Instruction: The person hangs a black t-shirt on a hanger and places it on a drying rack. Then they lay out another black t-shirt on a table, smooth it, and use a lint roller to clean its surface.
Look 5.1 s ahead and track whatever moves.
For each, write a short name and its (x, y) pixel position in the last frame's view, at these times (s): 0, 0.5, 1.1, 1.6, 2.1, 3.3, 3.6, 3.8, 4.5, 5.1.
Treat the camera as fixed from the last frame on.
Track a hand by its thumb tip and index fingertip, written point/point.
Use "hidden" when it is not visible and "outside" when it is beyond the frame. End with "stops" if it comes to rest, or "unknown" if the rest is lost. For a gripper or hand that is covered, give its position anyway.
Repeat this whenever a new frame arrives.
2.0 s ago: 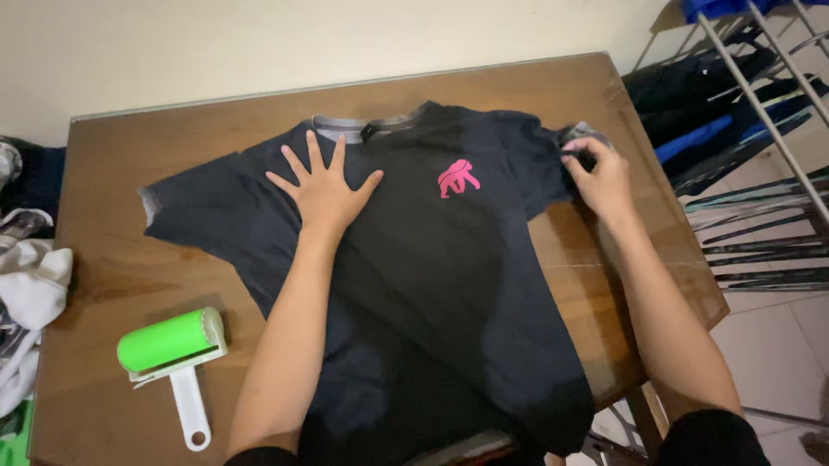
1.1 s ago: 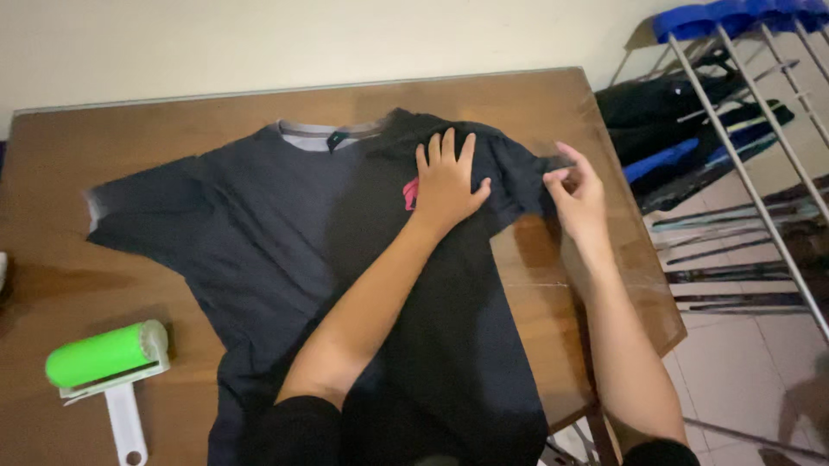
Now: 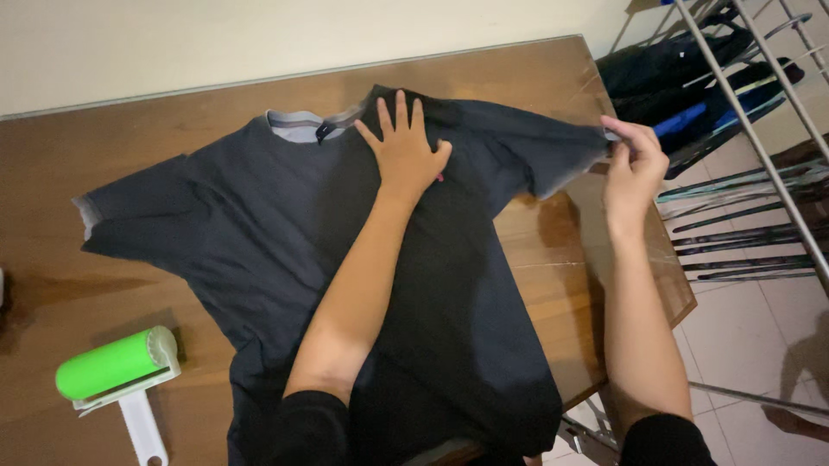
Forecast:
black t-shirt with pink logo: (363, 265) (364, 263) (363, 261) (365, 257) (358, 254) (382, 244) (375, 260) (377, 260) (372, 300) (369, 318)
left hand: (443, 147)/(415, 103) (459, 156)/(447, 77) (473, 161)/(453, 104) (488, 175)/(469, 112) (439, 122)/(415, 89) (409, 198)/(405, 165) (366, 465)/(365, 395) (336, 445)/(343, 415) outside/(357, 430) (386, 456)/(369, 417)
right hand: (619, 138)/(607, 116) (628, 130)/(673, 95) (518, 172)/(537, 130) (503, 181)/(514, 131) (513, 201)/(518, 150) (494, 104)/(499, 76) (424, 338)/(408, 304) (462, 446)/(424, 393) (436, 465)/(407, 419) (389, 447)/(365, 398)

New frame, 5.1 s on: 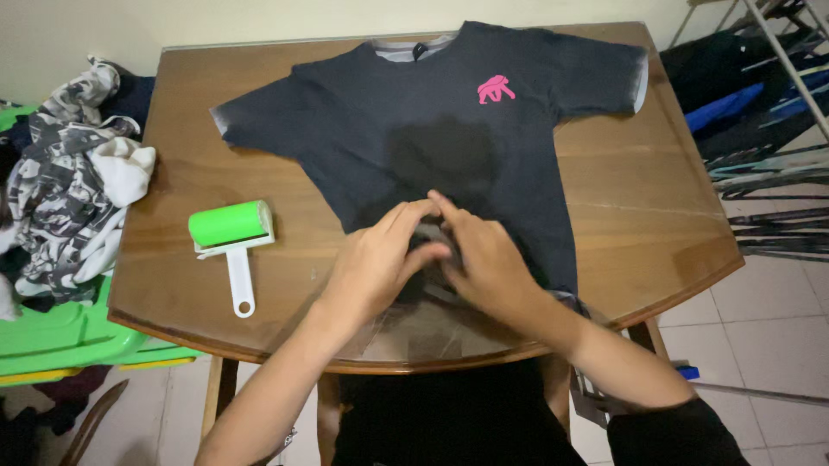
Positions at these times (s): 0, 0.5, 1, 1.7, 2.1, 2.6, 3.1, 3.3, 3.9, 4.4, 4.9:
black t-shirt with pink logo: (440, 153) (432, 145) (433, 150) (427, 143) (431, 187) (440, 194) (441, 190) (452, 186) (447, 185) (439, 184) (434, 188)
left hand: (440, 248)/(435, 205) (304, 230)/(321, 196) (295, 258)/(292, 237) (173, 209)/(179, 200) (255, 346)/(266, 326) (315, 231)/(314, 210) (378, 90)/(370, 56) (400, 86)/(390, 42) (333, 75)/(291, 47) (296, 75)/(261, 51) (288, 75)/(252, 47)
right hand: (438, 262)/(433, 196) (594, 233)/(579, 216) (574, 251)/(566, 240) (730, 150)/(730, 148) (686, 284)/(655, 267) (559, 237)/(527, 208) (487, 62)/(508, 33) (514, 65)/(538, 37) (524, 71)/(549, 45) (532, 57)/(550, 35) (535, 69)/(562, 42)

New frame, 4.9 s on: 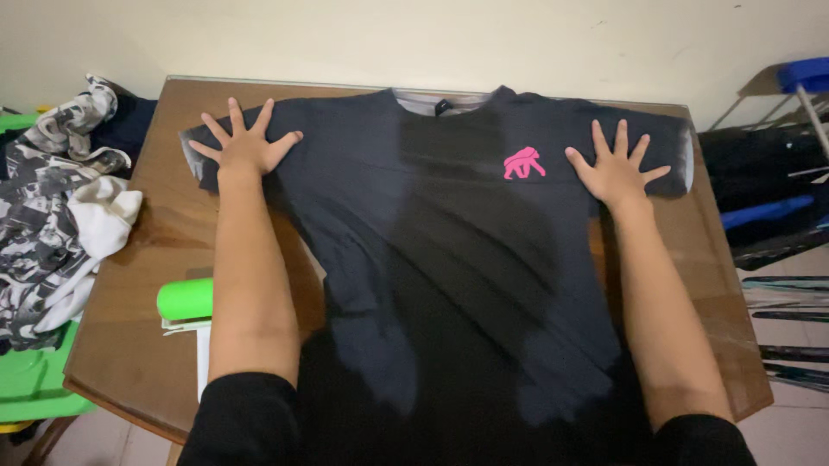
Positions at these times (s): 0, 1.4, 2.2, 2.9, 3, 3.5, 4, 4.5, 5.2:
black t-shirt with pink logo: (447, 265) (433, 267) (434, 291) (424, 291) (429, 291) (436, 291) (435, 294) (433, 284) (437, 268)
left hand: (302, 138)/(268, 103) (340, 345)/(319, 309) (323, 451)/(297, 376) (282, 453)/(224, 401) (289, 463)/(230, 401) outside/(239, 457) outside (369, 415)/(369, 342) (349, 154)/(319, 117)
right hand: (567, 154)/(599, 125) (503, 132)/(492, 126) outside/(316, 397) (568, 407)/(521, 355) (665, 432)/(620, 369) (707, 443)/(675, 424) outside/(600, 452) (605, 425)/(598, 362) (565, 165)/(584, 134)

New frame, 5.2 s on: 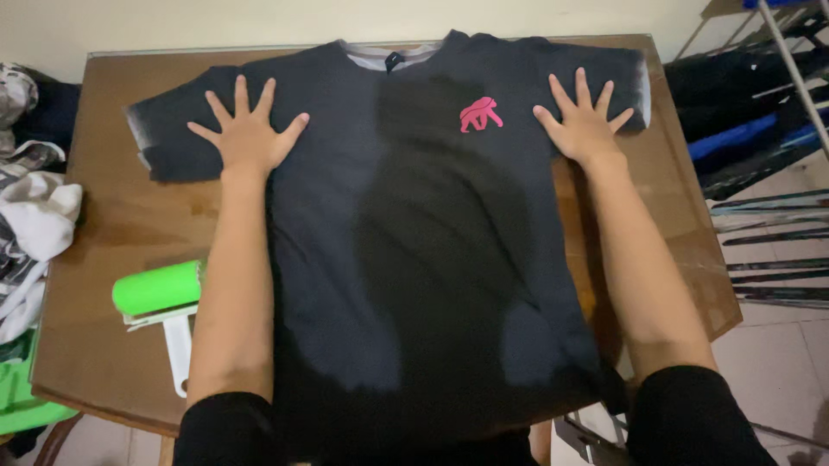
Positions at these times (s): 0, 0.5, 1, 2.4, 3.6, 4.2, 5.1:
black t-shirt with pink logo: (414, 233) (411, 216) (410, 220) (408, 225) (415, 232) (419, 232) (436, 263)
left hand: (306, 121)/(268, 83) (298, 108)/(269, 70) (368, 104)/(344, 61) (186, 145)/(151, 101) (478, 443)/(487, 393) (485, 356)/(495, 335) (489, 424)/(513, 418)
right hand: (535, 112)/(553, 78) (536, 105)/(564, 70) (460, 90)/(466, 63) (454, 85)/(466, 52) (561, 251)/(577, 203) (636, 351)/(650, 308) (647, 363)/(651, 336)

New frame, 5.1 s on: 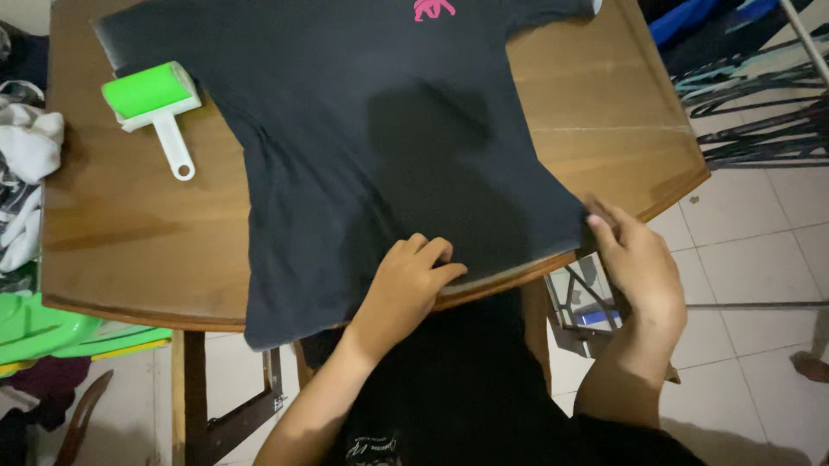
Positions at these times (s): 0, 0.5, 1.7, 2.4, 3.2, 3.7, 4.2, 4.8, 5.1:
green and white lint roller: (154, 105) (154, 105) (154, 105) (154, 105) (154, 105) (154, 105) (146, 94) (477, 37) outside
left hand: (442, 277)/(464, 269) (417, 301)/(448, 267) (155, 312)/(165, 248) (181, 337)/(204, 304) (220, 357)/(230, 337) (198, 175)/(180, 155) (170, 132)/(164, 136) (473, 122)/(460, 104) (482, 31)/(486, 6)
right hand: (593, 218)/(597, 195) (531, 263)/(504, 234) (691, 183)/(666, 173) (564, 245)/(545, 222) (567, 262)/(546, 246) (474, 254)/(437, 216) (408, 216)/(379, 189) (467, 87)/(456, 78) (567, 33)/outside

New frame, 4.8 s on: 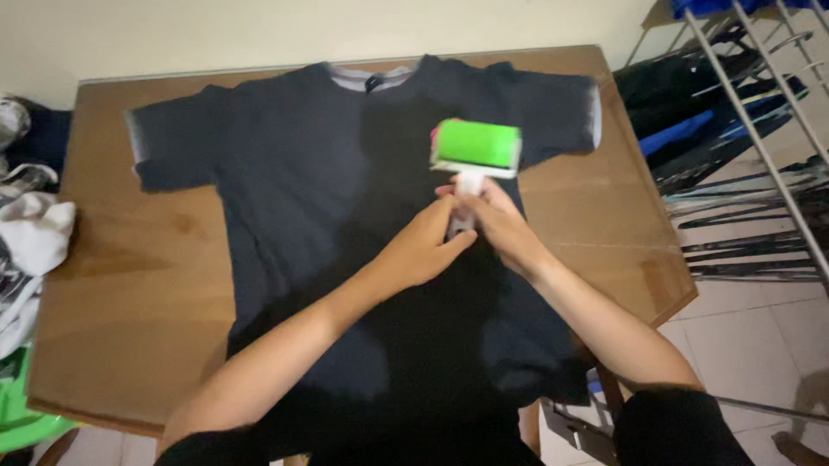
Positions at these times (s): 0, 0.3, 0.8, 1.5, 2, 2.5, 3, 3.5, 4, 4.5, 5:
black t-shirt with pink logo: (382, 239) (382, 239) (373, 219) (366, 203) (360, 196) (359, 190) (362, 185) (357, 188) (355, 187) (360, 194) (363, 193)
green and white lint roller: (474, 158) (546, 94) (535, 93) (534, 55) (561, 112) (535, 38) (554, 93) (547, 80) (547, 100) (545, 70) (550, 58)
left hand: (471, 232)/(459, 213) (478, 143)/(481, 123) (482, 115)/(470, 83) (493, 114)/(486, 77) (502, 118)/(488, 78) (507, 134)/(487, 72) (509, 132)/(489, 70) (497, 113)/(490, 69) (493, 112)/(490, 70) (494, 115)/(493, 72) (503, 116)/(492, 68)
right hand: (465, 196)/(454, 184) (553, 145)/(558, 111) (554, 143)/(547, 94) (552, 93)/(530, 77) (606, 157)/(571, 138) (551, 85)/(530, 65) (577, 142)/(558, 118) (575, 124)/(563, 91) (580, 156)/(557, 130) (562, 134)/(549, 101) (562, 116)/(545, 84)

